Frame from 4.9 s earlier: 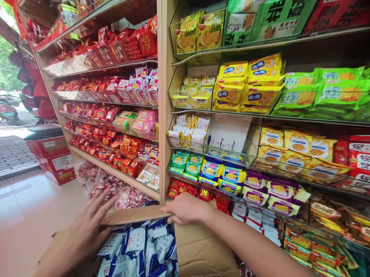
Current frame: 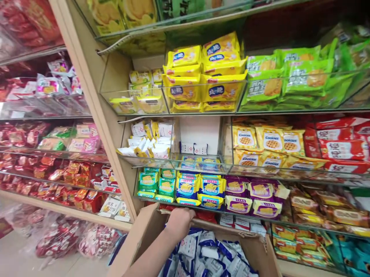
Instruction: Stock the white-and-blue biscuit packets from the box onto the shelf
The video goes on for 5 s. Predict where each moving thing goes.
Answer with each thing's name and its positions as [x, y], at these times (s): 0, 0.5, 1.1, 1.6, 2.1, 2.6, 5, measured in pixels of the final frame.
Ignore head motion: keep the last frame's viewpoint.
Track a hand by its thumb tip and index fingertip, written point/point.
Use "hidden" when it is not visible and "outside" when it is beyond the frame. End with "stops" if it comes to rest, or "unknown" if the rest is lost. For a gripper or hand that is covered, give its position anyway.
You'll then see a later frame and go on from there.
open cardboard box: [194, 248] [190, 256] [176, 231] stops
pair of white-and-blue biscuit packets: [194, 148] [194, 148] [194, 148] [196, 140] [198, 131] [196, 128] [188, 151]
left hand: [191, 224]/[192, 221] [191, 237]/[196, 228] [156, 143]/[161, 135] [194, 149]/[193, 147] [191, 136]/[188, 129] [189, 130]/[188, 126] outside

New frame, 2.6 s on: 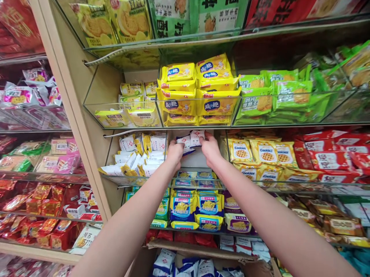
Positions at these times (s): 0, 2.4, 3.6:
pair of white-and-blue biscuit packets: [191, 141] [183, 164] [184, 165]
left hand: [185, 143]/[183, 138] outside [214, 274]/[212, 264]
right hand: [200, 138]/[199, 133] [175, 164]/[186, 155] [210, 264]/[211, 259]

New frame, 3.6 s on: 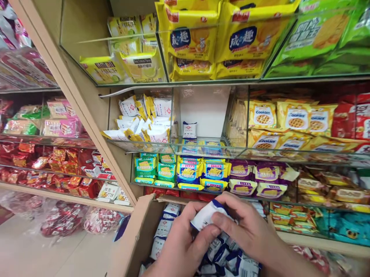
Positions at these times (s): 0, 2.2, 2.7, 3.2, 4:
open cardboard box: [199, 240] [199, 240] [206, 232] [210, 256] [207, 235]
white-and-blue biscuit packet: [208, 216] [186, 133] stops
right hand: [214, 217]/[214, 213] [183, 139]/[191, 122] [186, 136]/[193, 120] [187, 140]/[194, 123] [185, 131]/[194, 123]

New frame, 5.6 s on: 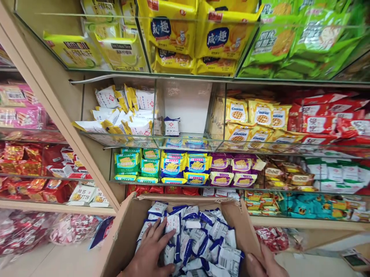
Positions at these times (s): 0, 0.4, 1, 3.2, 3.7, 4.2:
open cardboard box: hidden [187, 237] [184, 221] stops
white-and-blue biscuit packet: [173, 224] [173, 224] [183, 221] [186, 234] [186, 221] [184, 180]
left hand: [166, 267]/[175, 231] [175, 275]/[178, 235] [180, 210]/[181, 216] [177, 220]/[174, 233] [172, 200]/[169, 215] [159, 158]/[161, 174]

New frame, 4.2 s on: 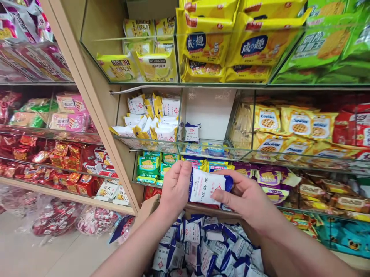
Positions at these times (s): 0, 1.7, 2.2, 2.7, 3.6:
white-and-blue biscuit packet: [208, 188] [190, 134] stops
right hand: [213, 192]/[210, 177] [189, 141]/[194, 123] [187, 129]/[197, 119] [201, 253]/[197, 246] [218, 211]/[215, 219]

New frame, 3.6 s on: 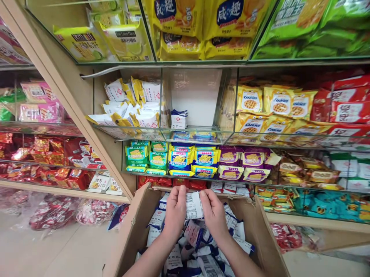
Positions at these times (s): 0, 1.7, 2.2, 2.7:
white-and-blue biscuit packet: [194, 205] [190, 108] [175, 123] [175, 123]
left hand: [186, 188]/[187, 196] [173, 211]/[172, 211] unknown
right hand: [202, 193]/[200, 200] [192, 119]/[196, 112] [174, 133]/[182, 115] [168, 128]/[180, 113]

